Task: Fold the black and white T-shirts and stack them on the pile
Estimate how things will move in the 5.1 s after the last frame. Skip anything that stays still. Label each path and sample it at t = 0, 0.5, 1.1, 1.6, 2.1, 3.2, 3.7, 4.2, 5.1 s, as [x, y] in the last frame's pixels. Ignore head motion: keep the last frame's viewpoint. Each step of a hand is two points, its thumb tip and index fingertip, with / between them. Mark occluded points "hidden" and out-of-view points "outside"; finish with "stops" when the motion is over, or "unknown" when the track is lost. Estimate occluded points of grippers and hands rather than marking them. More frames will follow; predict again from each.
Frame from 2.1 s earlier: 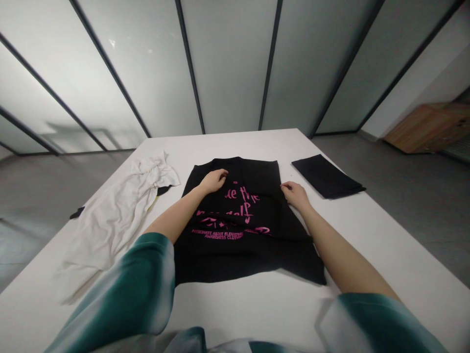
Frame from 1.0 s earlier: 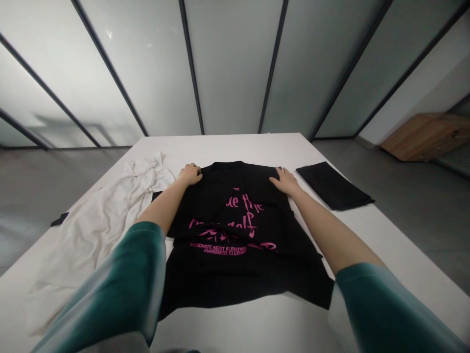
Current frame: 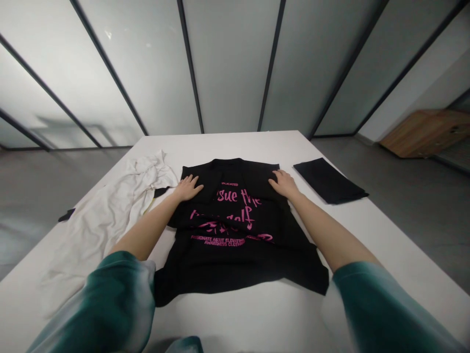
black T-shirt with pink lettering: [235, 219] [234, 219] [234, 214] [233, 212] [234, 212] [234, 213] [235, 212] [234, 207] [232, 206]
left hand: [201, 186]/[197, 178] [189, 169]/[191, 174] [191, 167]/[184, 165] [188, 209]/[180, 206] unknown
right hand: [270, 180]/[273, 172] [272, 171]/[271, 173] [274, 166]/[280, 157] [286, 213]/[290, 209] [273, 178]/[278, 174] [253, 171]/[261, 164] [273, 158]/[274, 158] [286, 200]/[285, 193] [301, 227]/[299, 227]

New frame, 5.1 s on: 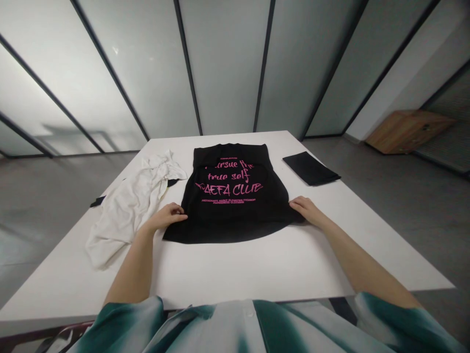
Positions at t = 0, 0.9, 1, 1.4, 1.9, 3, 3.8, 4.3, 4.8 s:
black T-shirt with pink lettering: [232, 191] [232, 181] [233, 181] [234, 182] [233, 180] [231, 180] [235, 191] [235, 187] [234, 182]
left hand: [187, 217]/[183, 216] [184, 201]/[176, 201] [182, 200]/[175, 195] [173, 200]/[172, 195] [186, 205]/[185, 198] [157, 195]/[157, 196] [179, 174]/[177, 180] unknown
right hand: [288, 205]/[288, 207] [299, 202]/[300, 207] [299, 201]/[297, 204] [303, 201]/[303, 194] [297, 202]/[298, 198] [325, 190]/[323, 188] [294, 171]/[300, 175] [285, 163]/[288, 164] [272, 154]/[273, 151]

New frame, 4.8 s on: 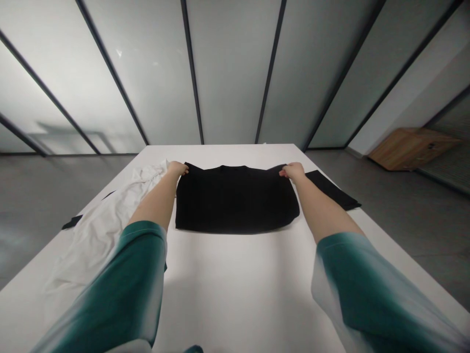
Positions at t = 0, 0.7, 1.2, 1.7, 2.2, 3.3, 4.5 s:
black T-shirt with pink lettering: [236, 199] [235, 195] [235, 195] [236, 192] [236, 195] [237, 195] [238, 215]
left hand: [191, 168]/[190, 164] [190, 197]/[184, 194] [187, 207]/[184, 206] [183, 202]/[179, 204] [183, 204]/[175, 202] [181, 204]/[175, 198] [172, 211]/[170, 208]
right hand: [281, 171]/[281, 167] [284, 191]/[284, 194] [280, 213]/[281, 213] [283, 212]/[287, 212] [283, 207]/[286, 201] [295, 205]/[294, 203] [311, 210]/[307, 206]

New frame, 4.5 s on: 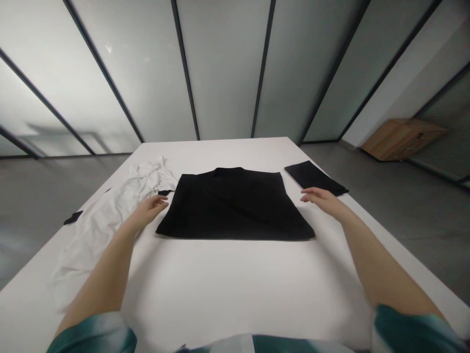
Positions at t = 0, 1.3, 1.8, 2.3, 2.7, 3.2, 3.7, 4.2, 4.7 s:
left hand: [171, 203]/[168, 201] [188, 200]/[185, 193] [185, 177]/[187, 179] [181, 169]/[180, 172] [192, 181]/[181, 170] [199, 213]/[192, 198] [198, 213]/[191, 198] [207, 196]/[201, 183] [231, 172]/[228, 164]
right hand: [302, 197]/[299, 194] [280, 175]/[283, 173] [282, 174]/[279, 175] [281, 165]/[279, 169] [267, 176]/[273, 169] [261, 213]/[265, 199] [257, 221]/[256, 205] [259, 236]/[259, 218] [239, 227]/[240, 229]

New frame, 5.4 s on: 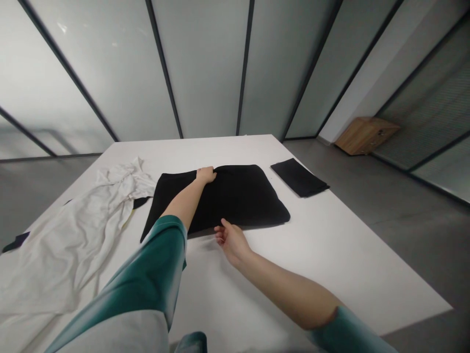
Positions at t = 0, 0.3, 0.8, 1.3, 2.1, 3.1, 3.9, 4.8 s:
black T-shirt with pink lettering: [219, 200] [214, 204] [221, 171] [221, 149] [221, 184] [221, 184] [215, 195] [216, 195]
left hand: [216, 173]/[213, 172] [202, 161]/[201, 162] [175, 127]/[175, 125] [173, 155]/[172, 155] [184, 206]/[185, 200] [184, 208]/[183, 194] [186, 203]/[180, 195] [208, 217]/[206, 204]
right hand: [220, 218]/[223, 226] [253, 203]/[258, 212] [272, 144]/[276, 144] [270, 157]/[272, 159] [259, 203]/[254, 198] [258, 206]/[255, 196] [247, 190]/[246, 180] [234, 219]/[228, 205]

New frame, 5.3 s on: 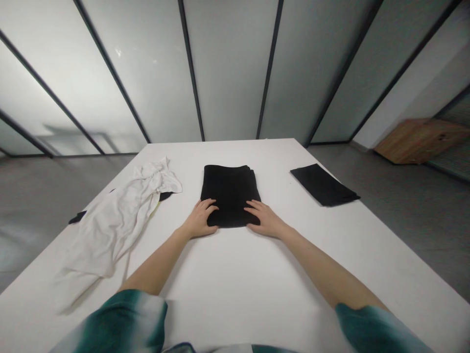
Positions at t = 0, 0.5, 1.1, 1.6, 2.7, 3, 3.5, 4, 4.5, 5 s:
black T-shirt with pink lettering: [231, 195] [230, 193] [230, 192] [232, 196] [231, 198] [233, 198] [233, 198] [232, 198] [232, 197] [270, 194]
left hand: [216, 227]/[219, 211] [211, 211]/[213, 207] [205, 220]/[213, 214] [205, 185]/[205, 185] [220, 201]/[218, 192] [212, 196]/[212, 190] [200, 192]/[201, 194] stops
right hand: [248, 225]/[242, 210] [257, 221]/[245, 205] [264, 214]/[250, 206] [259, 187]/[253, 187] [248, 196]/[245, 190] [260, 190]/[257, 192] [267, 189]/[263, 192] [254, 193]/[260, 195] [250, 194]/[250, 194] [290, 184]/[286, 183]

